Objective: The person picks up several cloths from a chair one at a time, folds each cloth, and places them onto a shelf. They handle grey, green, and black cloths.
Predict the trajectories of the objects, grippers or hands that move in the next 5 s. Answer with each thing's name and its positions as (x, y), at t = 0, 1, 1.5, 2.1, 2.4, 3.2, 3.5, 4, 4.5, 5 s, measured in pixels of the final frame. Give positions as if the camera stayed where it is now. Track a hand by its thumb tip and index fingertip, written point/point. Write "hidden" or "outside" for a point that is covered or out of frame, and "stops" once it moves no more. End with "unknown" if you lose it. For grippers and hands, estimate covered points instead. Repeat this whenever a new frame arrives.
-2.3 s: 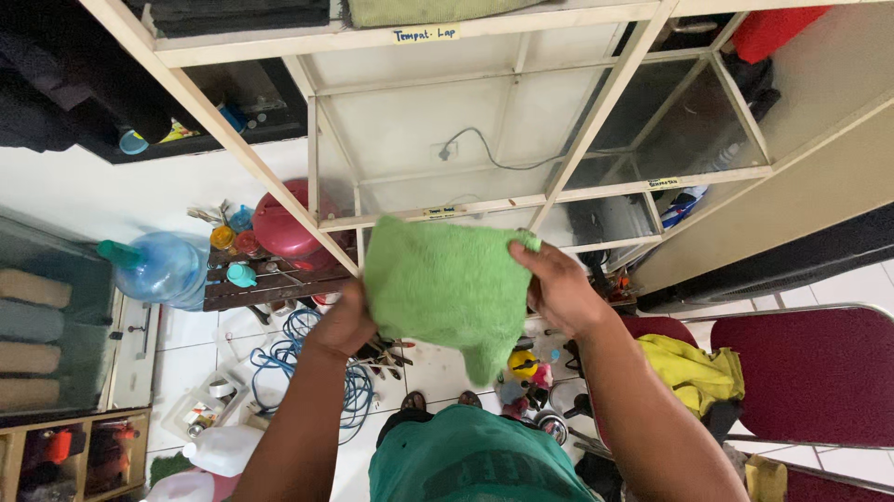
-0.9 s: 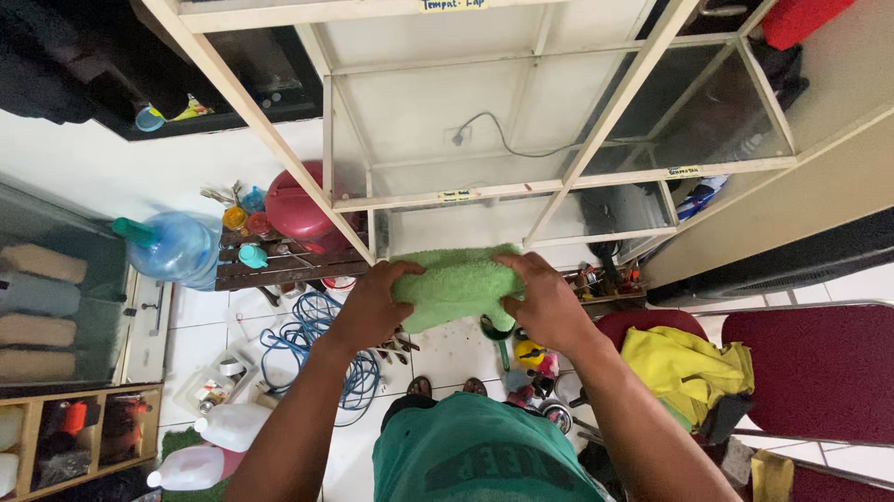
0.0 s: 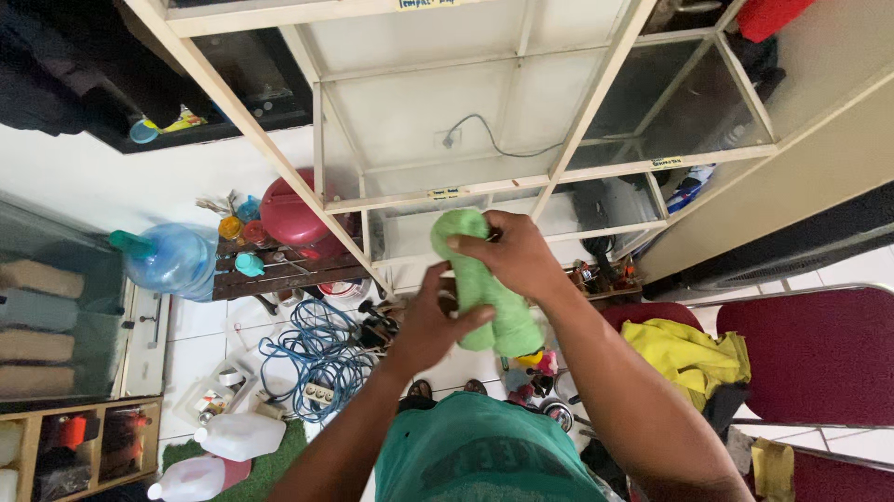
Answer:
light green cloth: (483, 286) (459, 283) (452, 264) (450, 320) (461, 299) (482, 227) (465, 290) (439, 276) (447, 250) (451, 299)
left hand: (493, 315)/(455, 263) (432, 290)/(424, 277) (470, 282)/(441, 257) (442, 258)/(447, 240) (445, 339)/(445, 306) (384, 233)/(402, 205) (442, 244)/(444, 232) (428, 219)/(413, 197) (421, 236)/(410, 225) (441, 247)/(444, 229)
right hand: (459, 243)/(471, 236) (489, 268)/(491, 270) (471, 261)/(450, 268) (446, 294)/(445, 255) (471, 272)/(467, 263) (540, 177)/(536, 151) (479, 237)/(504, 212) (450, 280)/(454, 249) (472, 251)/(457, 232) (447, 262)/(452, 254)

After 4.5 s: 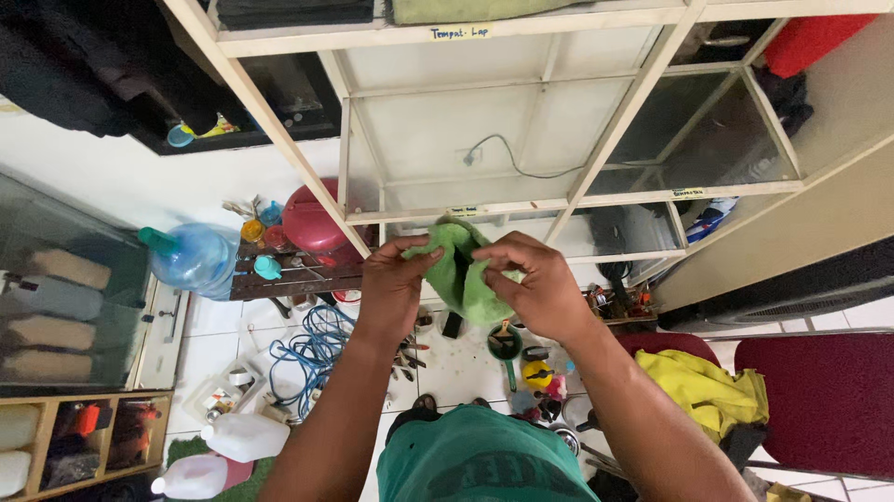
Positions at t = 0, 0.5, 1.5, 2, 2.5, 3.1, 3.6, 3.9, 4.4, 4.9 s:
light green cloth: (462, 271) (464, 320) (454, 306) (446, 230) (463, 261) (458, 255) (447, 277) (444, 273) (470, 281) (465, 263)
left hand: (437, 255)/(427, 243) (457, 268)/(461, 250) (427, 254)/(422, 245) (388, 198)/(397, 201) (427, 250)/(422, 213) (413, 238)/(402, 229) (389, 197)/(409, 197) (342, 197)/(404, 207) (437, 245)/(429, 254) (421, 292)/(424, 240)
right hand: (488, 274)/(474, 254) (462, 284)/(468, 276) (481, 303)/(496, 291) (503, 220)/(507, 209) (512, 232)/(524, 224) (527, 234)/(532, 222) (502, 284)/(489, 262) (501, 248)/(487, 235) (500, 244)/(512, 203) (513, 276)/(496, 234)

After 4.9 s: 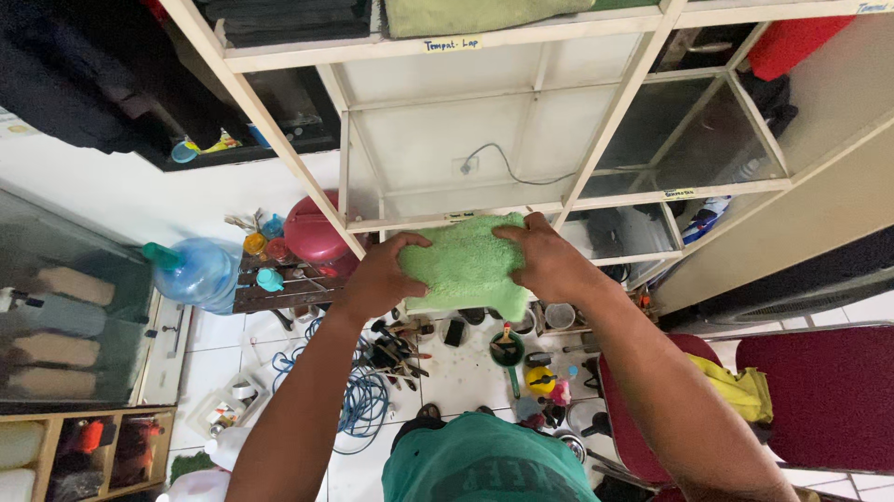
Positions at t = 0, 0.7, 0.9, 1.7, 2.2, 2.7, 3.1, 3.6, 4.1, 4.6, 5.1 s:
light green cloth: (465, 265) (492, 279) (482, 279) (468, 300) (479, 248) (472, 285) (490, 165) (520, 171) (510, 27) outside outside
left hand: (423, 294)/(424, 243) (490, 288)/(467, 251) (478, 257)/(469, 237) (450, 269)/(430, 246) (460, 271)/(445, 235) (451, 306)/(450, 268) (439, 236)/(420, 167) (365, 120)/(492, 105) (434, 37)/(423, 6) outside outside
right hand: (512, 276)/(495, 236) (473, 219)/(486, 221) (469, 239)/(476, 217) (493, 267)/(499, 258) (483, 272)/(470, 260) (491, 228)/(497, 224) (546, 95)/(537, 74) (495, 76)/(508, 89) outside outside outside

